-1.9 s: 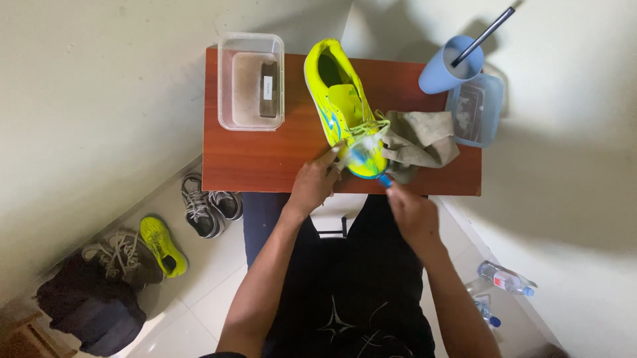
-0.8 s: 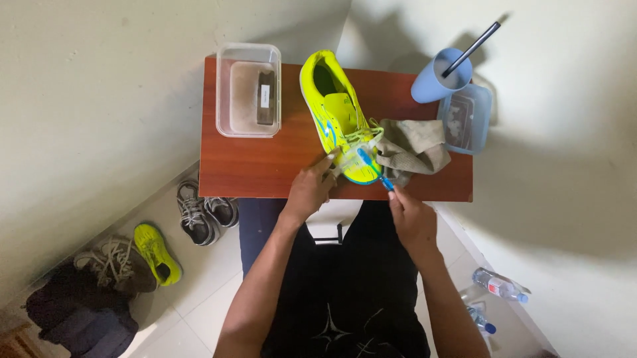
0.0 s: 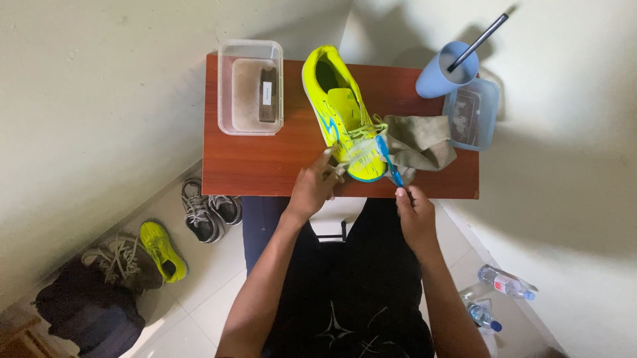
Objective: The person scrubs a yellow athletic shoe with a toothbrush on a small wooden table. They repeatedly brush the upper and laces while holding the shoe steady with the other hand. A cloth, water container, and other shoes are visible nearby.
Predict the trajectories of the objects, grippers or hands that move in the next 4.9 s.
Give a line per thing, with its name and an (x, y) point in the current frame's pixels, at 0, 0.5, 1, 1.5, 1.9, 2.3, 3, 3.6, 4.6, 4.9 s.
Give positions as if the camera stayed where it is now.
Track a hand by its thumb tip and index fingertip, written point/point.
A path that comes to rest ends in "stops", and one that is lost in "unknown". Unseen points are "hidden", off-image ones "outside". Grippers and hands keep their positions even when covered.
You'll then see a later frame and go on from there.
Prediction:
blue toothbrush: (390, 163) (361, 164) (351, 139) (359, 122) (377, 119) (381, 158) (381, 176) (375, 177) stops
left hand: (339, 174)/(339, 150) (346, 184)/(353, 180) (349, 186)/(354, 183) (336, 180)/(340, 183) (339, 176)/(344, 183) (341, 175)/(347, 182) (345, 172)/(348, 180) (349, 174)/(345, 169) (347, 169)/(348, 179) (344, 169)/(347, 182)
right hand: (401, 188)/(394, 194) (373, 187)/(365, 191) (365, 167)/(352, 167) (369, 142)/(360, 143) (393, 146)/(387, 146) (404, 178)/(400, 190) (401, 194)/(393, 189) (395, 196)/(389, 191) (394, 191)/(393, 185) (393, 194)/(388, 190)

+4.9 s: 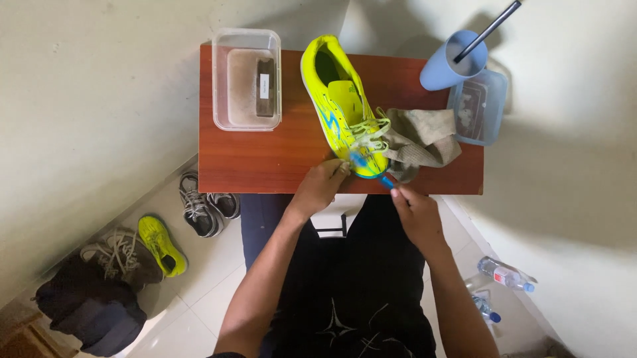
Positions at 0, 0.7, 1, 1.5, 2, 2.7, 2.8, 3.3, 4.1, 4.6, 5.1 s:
blue toothbrush: (376, 172) (381, 165) (381, 164) (375, 172) (375, 173) (364, 171) (373, 166) (388, 159) (366, 172) (383, 157) (365, 172)
left hand: (345, 165)/(348, 178) (347, 167)/(347, 167) (347, 167)/(349, 169) (346, 168)/(348, 168) (344, 168)/(348, 167) (342, 167)/(346, 174) (344, 167)/(348, 173) (341, 165)/(345, 164) (341, 166)/(345, 171) (341, 168)/(344, 166) (341, 168)/(346, 174)
right hand: (395, 190)/(390, 186) (398, 187)/(396, 176) (398, 188)/(396, 179) (393, 192)/(393, 190) (391, 194)/(391, 193) (385, 192)/(385, 184) (389, 189)/(390, 181) (403, 186)/(405, 175) (383, 193)/(384, 180) (400, 180)/(399, 173) (383, 193)/(383, 183)

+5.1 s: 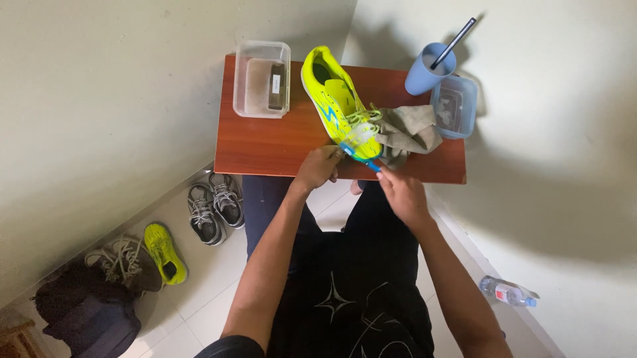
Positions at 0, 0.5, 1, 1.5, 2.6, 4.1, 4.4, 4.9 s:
blue toothbrush: (361, 159) (375, 149) (373, 150) (360, 161) (368, 116) (383, 133) (388, 109) (366, 116)
left hand: (339, 152)/(344, 160) (340, 152)/(344, 159) (341, 150)/(344, 162) (340, 153)/(344, 163) (357, 148)/(362, 155) (350, 154)/(355, 160) (349, 151)/(355, 157) (341, 148)/(346, 159)
right hand: (377, 176)/(378, 170) (384, 172)/(385, 169) (384, 171)/(387, 170) (376, 178)/(376, 172) (372, 120)/(362, 128) (372, 150)/(374, 164) (368, 130)/(373, 140) (382, 134)/(374, 152)

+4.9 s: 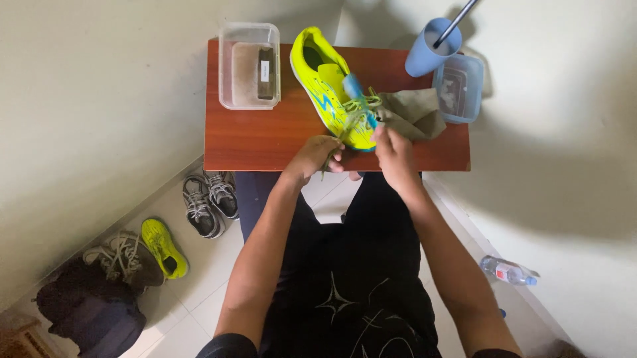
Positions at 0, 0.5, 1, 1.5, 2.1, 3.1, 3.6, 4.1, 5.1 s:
blue toothbrush: (363, 104) (360, 140) (372, 136) (356, 148) (356, 149) (373, 135) (356, 146) (371, 136) (368, 137)
right hand: (381, 124)/(373, 143) (377, 153)/(391, 167) (390, 152)/(399, 163) (375, 164)/(387, 173) (374, 165)/(388, 175) (389, 153)/(399, 167) (373, 165)/(386, 173) (387, 158)/(394, 166) (383, 159)/(393, 170)

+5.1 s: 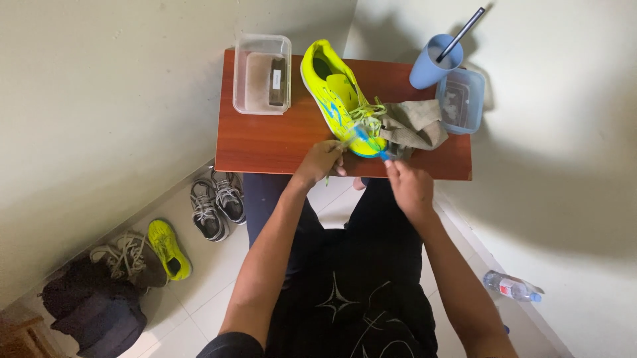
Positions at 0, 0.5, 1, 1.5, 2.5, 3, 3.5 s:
blue toothbrush: (372, 144) (362, 153) (377, 141) (360, 154) (359, 154) (380, 138) (363, 131)
left hand: (338, 148)/(344, 148) (338, 147)/(344, 152) (339, 146)/(345, 157) (337, 148)/(344, 157) (338, 148)/(342, 160) (338, 149)/(344, 155) (344, 145)/(357, 150)
right hand: (386, 165)/(396, 176) (379, 170)/(390, 179) (393, 160)/(400, 172) (377, 171)/(389, 181) (376, 172)/(388, 182) (395, 158)/(402, 168) (365, 144)/(350, 152)

